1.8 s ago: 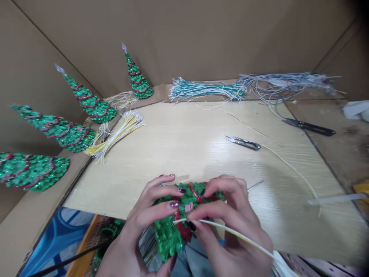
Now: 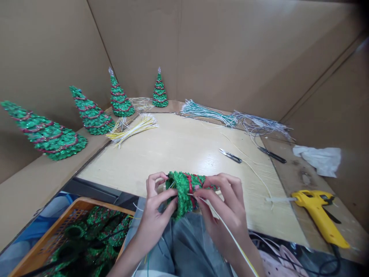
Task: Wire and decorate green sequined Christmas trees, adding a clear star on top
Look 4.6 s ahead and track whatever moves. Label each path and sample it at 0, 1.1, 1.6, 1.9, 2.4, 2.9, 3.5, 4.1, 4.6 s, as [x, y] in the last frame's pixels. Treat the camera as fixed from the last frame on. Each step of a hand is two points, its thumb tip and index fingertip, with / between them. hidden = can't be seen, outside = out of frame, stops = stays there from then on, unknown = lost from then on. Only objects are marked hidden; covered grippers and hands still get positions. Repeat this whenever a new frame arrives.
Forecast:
green sequined Christmas tree with ornaments: [187, 189] [186, 188] [190, 190] [190, 189] [190, 190] [188, 189] [193, 187] [199, 185] [198, 186]
yellow and white wire pair: [229, 231] [223, 227] [254, 204] [230, 199] [199, 195] [196, 195] [205, 187] [215, 186] [212, 190]
left hand: [175, 194]/[182, 198] [177, 193]/[178, 202] [166, 195]/[172, 200] [170, 198]/[175, 202] [161, 197]/[163, 204] [172, 197]/[173, 206] [182, 196]/[186, 209] [191, 202]/[197, 212] [191, 200]/[198, 204]
right hand: [201, 192]/[196, 198] [195, 193]/[192, 197] [236, 196]/[218, 200] [210, 193]/[197, 202] [219, 197]/[205, 197] [203, 199]/[195, 193] [211, 183]/[211, 189] [221, 187]/[218, 192] [216, 190]/[214, 198]

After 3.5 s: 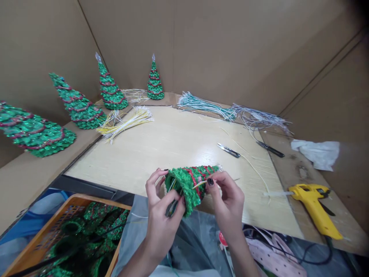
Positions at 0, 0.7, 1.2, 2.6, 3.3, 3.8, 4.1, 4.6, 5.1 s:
green sequined Christmas tree with ornaments: [189, 184] [196, 181] stops
yellow and white wire pair: [202, 183] [213, 183] [209, 186] [207, 180] [206, 181] [207, 182] stops
yellow hot glue gun: [313, 205] [313, 205] [313, 205] [313, 205] [341, 205] [340, 227] [294, 230] [242, 234] [242, 231]
left hand: [178, 193]/[182, 207] [188, 200]/[194, 209] [188, 197]/[194, 201] [187, 196]/[193, 201] [189, 195]/[194, 200] [190, 196]/[195, 200] [190, 198]/[197, 203] stops
right hand: [209, 179]/[208, 186] [218, 184]/[216, 189] [214, 187]/[212, 196] [235, 170]/[229, 173] [327, 208]/[340, 205] [305, 236]/[285, 217] unknown

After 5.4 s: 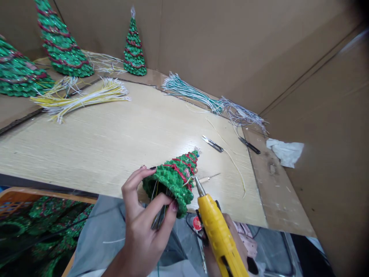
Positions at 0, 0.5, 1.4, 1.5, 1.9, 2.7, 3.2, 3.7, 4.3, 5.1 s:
yellow hot glue gun: [219, 232] [219, 233] [220, 231] [220, 231] [224, 226] [274, 192] [272, 194] stops
left hand: [166, 199]/[174, 205] [166, 199]/[173, 204] [166, 198]/[174, 204] [166, 198]/[174, 204] [166, 199]/[174, 203] [159, 201]/[167, 205] [160, 200]/[168, 203] [163, 196]/[169, 201] [162, 198]/[170, 200] [164, 192]/[175, 193]

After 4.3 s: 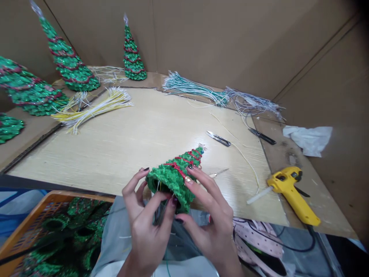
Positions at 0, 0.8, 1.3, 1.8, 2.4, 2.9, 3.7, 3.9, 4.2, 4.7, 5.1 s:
left hand: [166, 197]/[173, 199] [167, 191]/[178, 191] [167, 191]/[178, 192] [167, 191]/[178, 197] [168, 190]/[179, 198] [168, 190]/[179, 198] [167, 191]/[177, 199] [167, 190]/[177, 200] [167, 190]/[176, 199] [167, 189]/[176, 199] [167, 188]/[176, 195]
right hand: [175, 218]/[184, 182] [183, 205]/[186, 179] [183, 205]/[187, 179] [185, 205]/[186, 180] [184, 205]/[185, 181] [185, 204]/[184, 180] [183, 202]/[185, 183] [183, 203]/[185, 183] [184, 203]/[183, 184] [185, 202]/[183, 184] [186, 199]/[184, 180]

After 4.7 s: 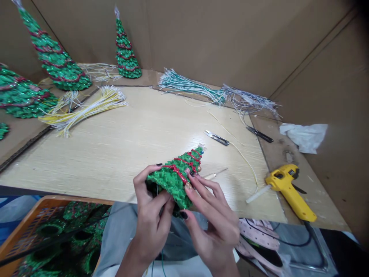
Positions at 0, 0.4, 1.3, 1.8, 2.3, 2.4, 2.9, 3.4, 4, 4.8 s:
left hand: [167, 193]/[176, 203] [167, 191]/[176, 198] [167, 188]/[176, 203] [169, 188]/[179, 200] [170, 188]/[179, 202] [170, 188]/[177, 204] [171, 187]/[180, 191] [170, 187]/[178, 201] stops
right hand: [187, 206]/[185, 189] [187, 203]/[185, 185] [185, 204]/[187, 184] [186, 204]/[188, 185] [186, 204]/[188, 184] [186, 204]/[188, 184] [186, 205]/[188, 184] [186, 205]/[188, 183] [187, 205]/[192, 182] [189, 205]/[187, 184]

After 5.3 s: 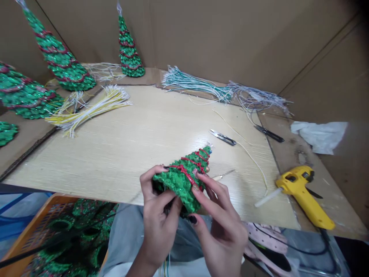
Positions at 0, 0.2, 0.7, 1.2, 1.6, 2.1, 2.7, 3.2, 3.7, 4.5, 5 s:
green sequined Christmas tree with ornaments: [183, 175] [183, 177] [183, 179] [191, 197] [194, 195] [194, 194] [190, 189] [190, 190] [186, 188] [183, 188] [180, 211]
wooden-handled awl: [218, 178] [218, 178] [218, 178] [218, 178] [218, 178] [218, 178] [213, 183] [214, 180] [225, 173] [216, 197] [261, 225]
left hand: [175, 190]/[185, 203] [177, 190]/[186, 201] [175, 190]/[185, 191] [196, 206]/[203, 194] [195, 199]/[196, 196] [200, 202]/[195, 198] [196, 195]/[194, 192] [190, 192]/[193, 185] [189, 191]/[192, 184] [191, 186]/[180, 155] [215, 249]/[218, 198]
right hand: [192, 211]/[192, 192] [192, 207]/[192, 191] [192, 203]/[193, 190] [230, 207]/[232, 183] [252, 194]/[248, 176] [236, 173]/[229, 161] [233, 176]/[224, 168] [215, 189]/[208, 175] [230, 180]/[225, 167] [224, 207]/[208, 189] [263, 233]/[234, 207]

